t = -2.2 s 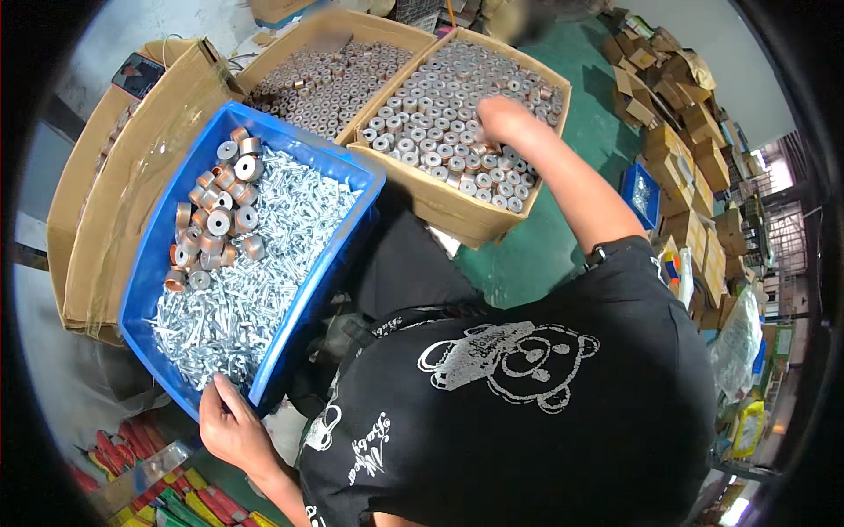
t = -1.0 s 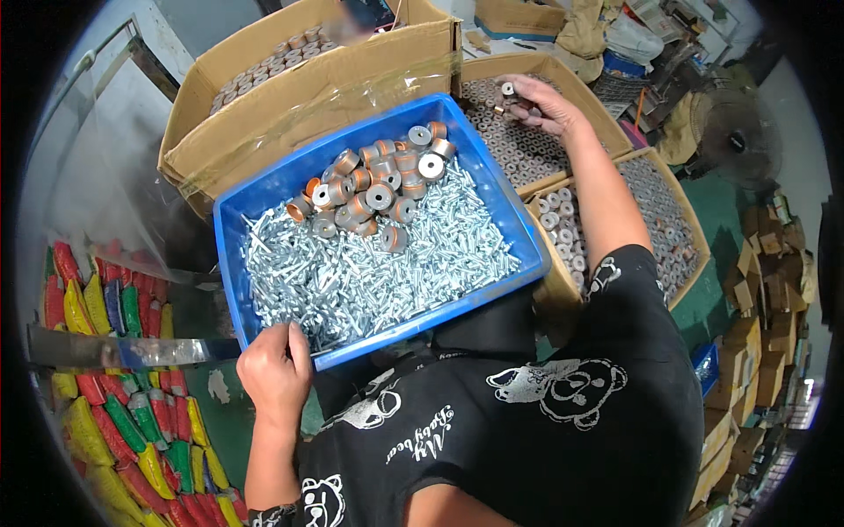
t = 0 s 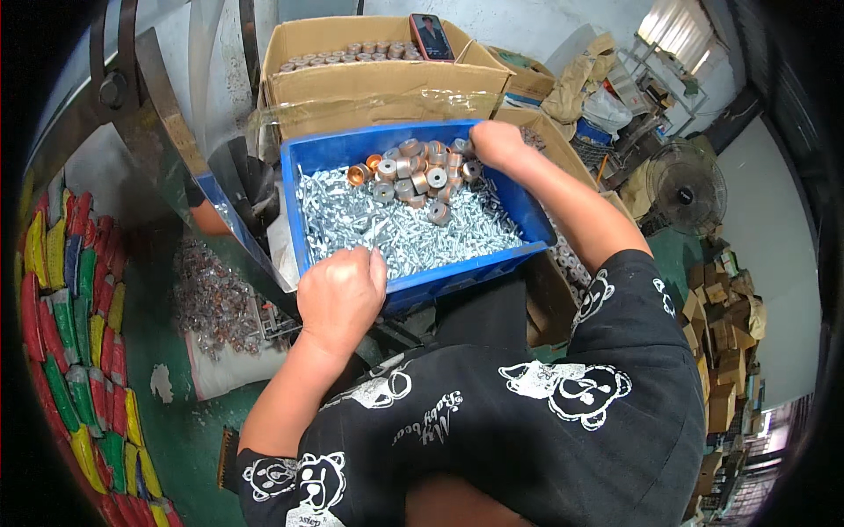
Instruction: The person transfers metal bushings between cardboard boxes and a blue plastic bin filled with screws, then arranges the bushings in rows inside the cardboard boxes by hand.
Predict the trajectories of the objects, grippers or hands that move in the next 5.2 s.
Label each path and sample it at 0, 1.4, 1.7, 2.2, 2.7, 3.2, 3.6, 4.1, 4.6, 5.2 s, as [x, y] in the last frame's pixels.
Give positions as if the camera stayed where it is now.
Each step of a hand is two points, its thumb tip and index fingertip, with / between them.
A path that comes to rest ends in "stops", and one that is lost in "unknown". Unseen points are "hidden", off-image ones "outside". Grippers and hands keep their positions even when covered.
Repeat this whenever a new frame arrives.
a few silver screws: hidden [466, 213] [474, 219] [387, 200] [345, 180] [358, 148] hidden hidden hidden hidden
left hand: [374, 257]/[361, 273] [362, 252]/[346, 272] [369, 252]/[353, 270] [382, 258]/[372, 270] [385, 266]/[377, 271] [376, 256]/[358, 268] [349, 254]/[334, 257] [351, 256]/[336, 269] [341, 263]/[330, 283] [352, 260]/[344, 283]
right hand: [479, 146]/[482, 144] [479, 230]/[471, 214] [482, 228]/[475, 221] [397, 206]/[392, 200] [341, 179]/[350, 180] [367, 143]/[355, 135] [611, 253]/[609, 246] [583, 278]/[586, 271] [523, 162]/[519, 158] [521, 155]/[520, 156]

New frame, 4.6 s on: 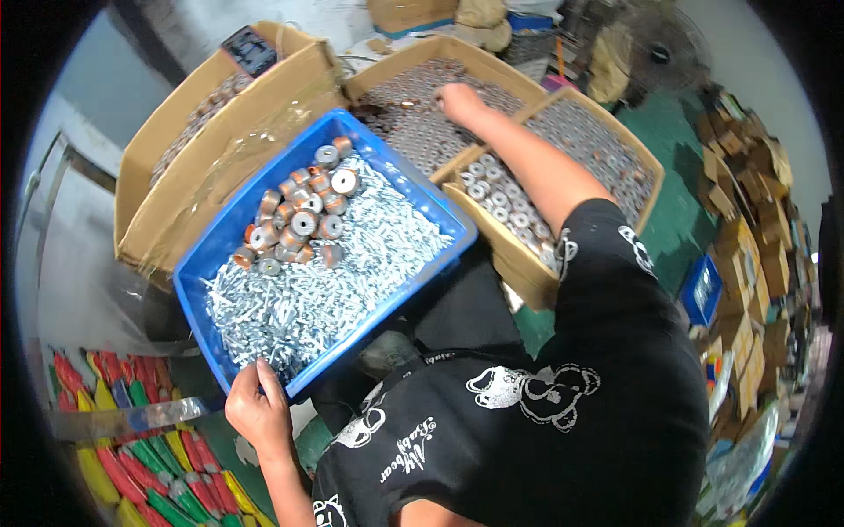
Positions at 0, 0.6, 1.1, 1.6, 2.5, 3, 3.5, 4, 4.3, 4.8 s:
large silver and copper bushing: [344, 180] [344, 180] [349, 182] [163, 291] hidden hidden hidden hidden hidden hidden
left hand: [259, 365]/[263, 383] [265, 360]/[269, 383] [269, 356]/[271, 376] [278, 348]/[283, 362] [285, 329]/[284, 330] [292, 314]/[290, 312] [305, 311]/[301, 308] [283, 352]/[288, 358] [278, 349]/[283, 362] [273, 351]/[278, 365]
right hand: [440, 105]/[436, 102] [441, 95]/[441, 95] [358, 178]/[354, 161] [170, 285]/[180, 263] [401, 195]/[392, 186] [387, 187]/[381, 172] [260, 188]/[256, 186] [267, 272]/[266, 259] [226, 276]/[234, 262] [252, 289]/[254, 273]

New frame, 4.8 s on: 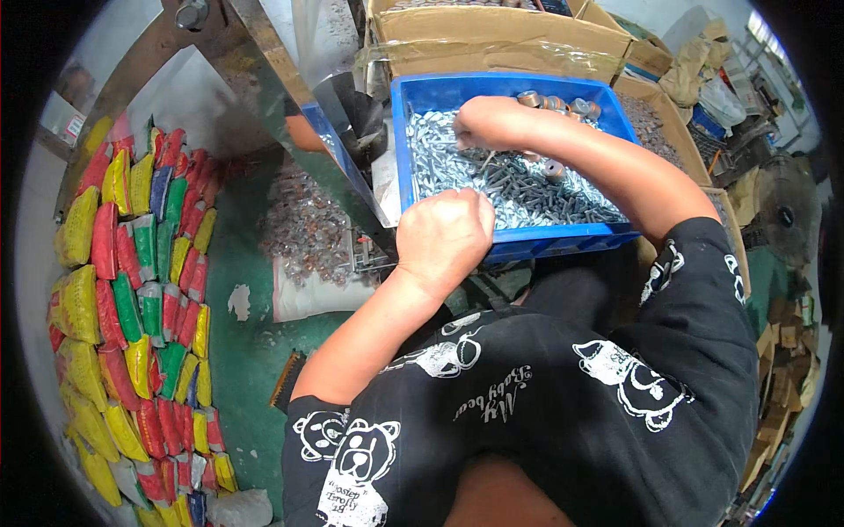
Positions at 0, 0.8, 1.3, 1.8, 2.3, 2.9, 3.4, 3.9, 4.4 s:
medium silver bushing: hidden hidden hidden [699, 280] [694, 209] hidden hidden hidden hidden
a few silver screws: [462, 142] [373, 58] hidden hidden hidden hidden hidden hidden hidden
left hand: [485, 197]/[470, 214] [483, 200]/[462, 215] [453, 193]/[437, 195] [463, 196]/[446, 205] [452, 201]/[439, 217] [432, 204]/[414, 232] [421, 211]/[404, 238] [431, 223]/[422, 241] [438, 206]/[423, 228]
right hand: [463, 146]/[469, 136] [379, 71]/[384, 61] [705, 246]/[703, 238] [689, 296]/[694, 284] [694, 186]/[688, 188] [614, 133]/[609, 125] [575, 77]/[572, 79] [553, 94]/[547, 94] [576, 124]/[576, 124]

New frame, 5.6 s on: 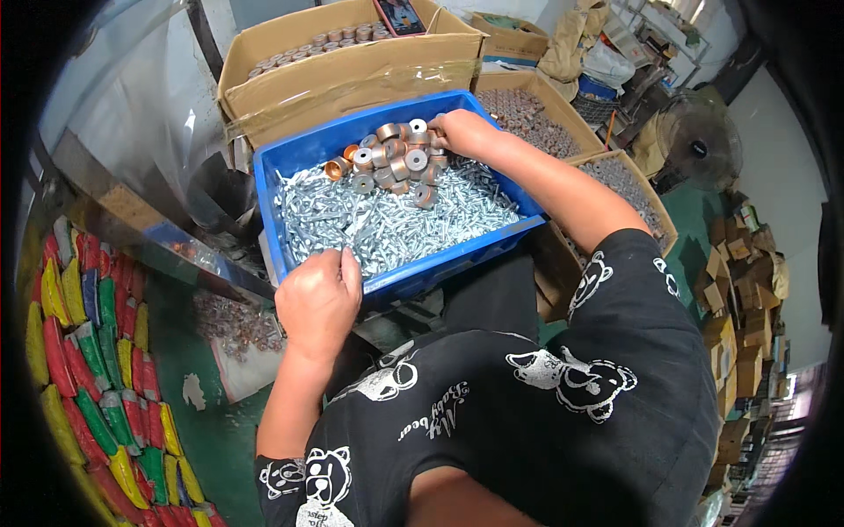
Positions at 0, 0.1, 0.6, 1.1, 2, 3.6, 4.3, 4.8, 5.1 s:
large silver and copper bushing: [435, 137] [436, 137] [290, 155] hidden hidden hidden hidden hidden hidden
left hand: [346, 254]/[335, 275] [348, 253]/[337, 274] [354, 253]/[344, 273] [350, 250]/[337, 269] [342, 248]/[328, 269] [359, 254]/[357, 265] [337, 258]/[329, 271] [319, 258]/[309, 279] [329, 256]/[320, 278]
right hand: [434, 145]/[429, 132] [435, 145]/[428, 131] [290, 141]/[306, 145] [337, 157]/[333, 153] [472, 210]/[464, 203] [380, 209]/[391, 207] [466, 128]/[455, 128] [607, 182]/[607, 177] [617, 175]/[616, 177]

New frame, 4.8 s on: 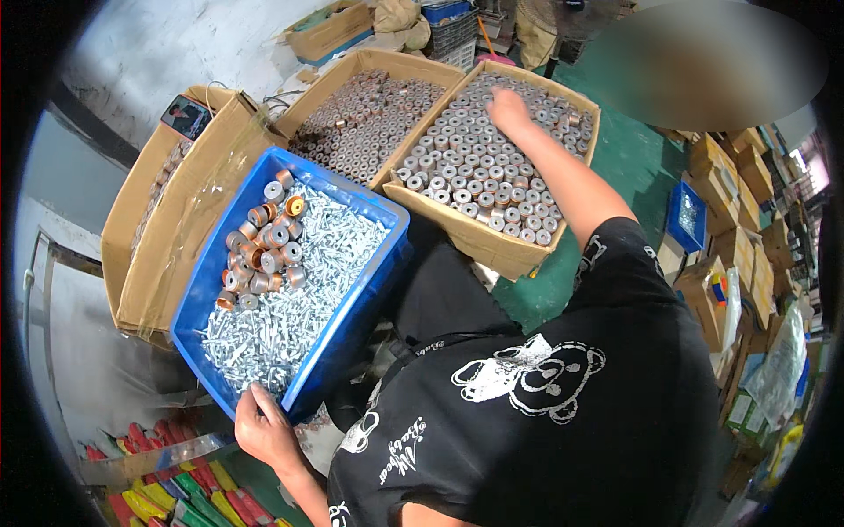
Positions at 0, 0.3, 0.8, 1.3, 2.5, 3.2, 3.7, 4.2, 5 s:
large silver and copper bushing: [273, 191] [273, 191] [273, 191] [273, 191] [273, 191] [273, 191] [279, 191] [161, 340] hidden
left hand: [253, 387]/[261, 403] [257, 381]/[265, 399] [255, 389]/[264, 406] [259, 392]/[267, 409] [263, 379]/[272, 398] [268, 374]/[275, 389] [270, 374]/[276, 390] [267, 370]/[276, 385] [254, 374]/[256, 380]
right hand: [491, 101]/[489, 95] [496, 88]/[497, 90] [357, 120]/[350, 120] [354, 124]/[348, 122] [255, 178]/[265, 172] [252, 195]/[263, 177] [271, 202]/[279, 187] [157, 349]/[162, 334] [306, 274]/[300, 269]

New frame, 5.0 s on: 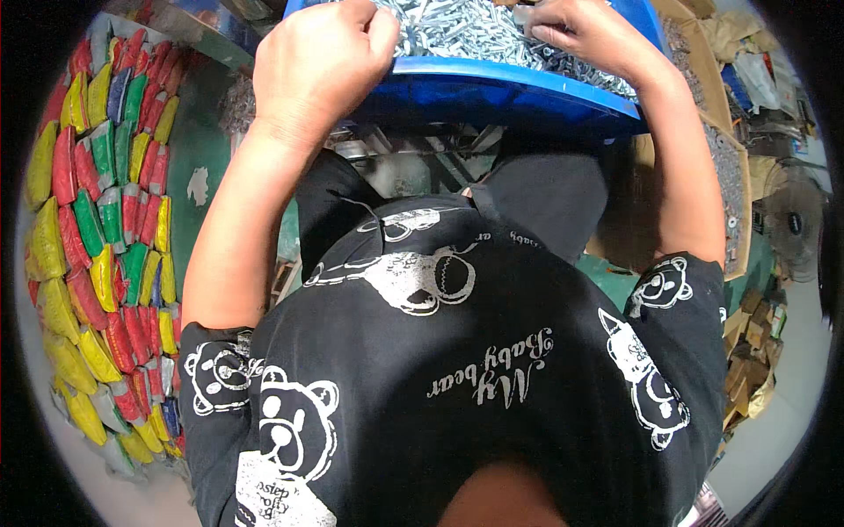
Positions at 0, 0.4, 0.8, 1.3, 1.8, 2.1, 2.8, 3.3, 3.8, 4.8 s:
a few silver screws: hidden hidden hidden [537, 45] [473, 32] [483, 25] outside hidden hidden hidden
left hand: [391, 13]/[366, 26] [387, 17]/[356, 31] [389, 14]/[357, 36] [389, 18]/[366, 44] [405, 30]/[377, 56] [413, 33]/[383, 54] [389, 30]/[360, 55] [365, 25]/[343, 44] [383, 29]/[348, 56] [396, 28]/[369, 52]
right hand: [541, 34]/[536, 26] [551, 67]/[542, 56] [558, 77]/[536, 56] [547, 55]/[541, 43] [491, 38]/[497, 37] [498, 37]/[507, 29] outside [730, 182]/[729, 180] [723, 207]/[727, 218] outside

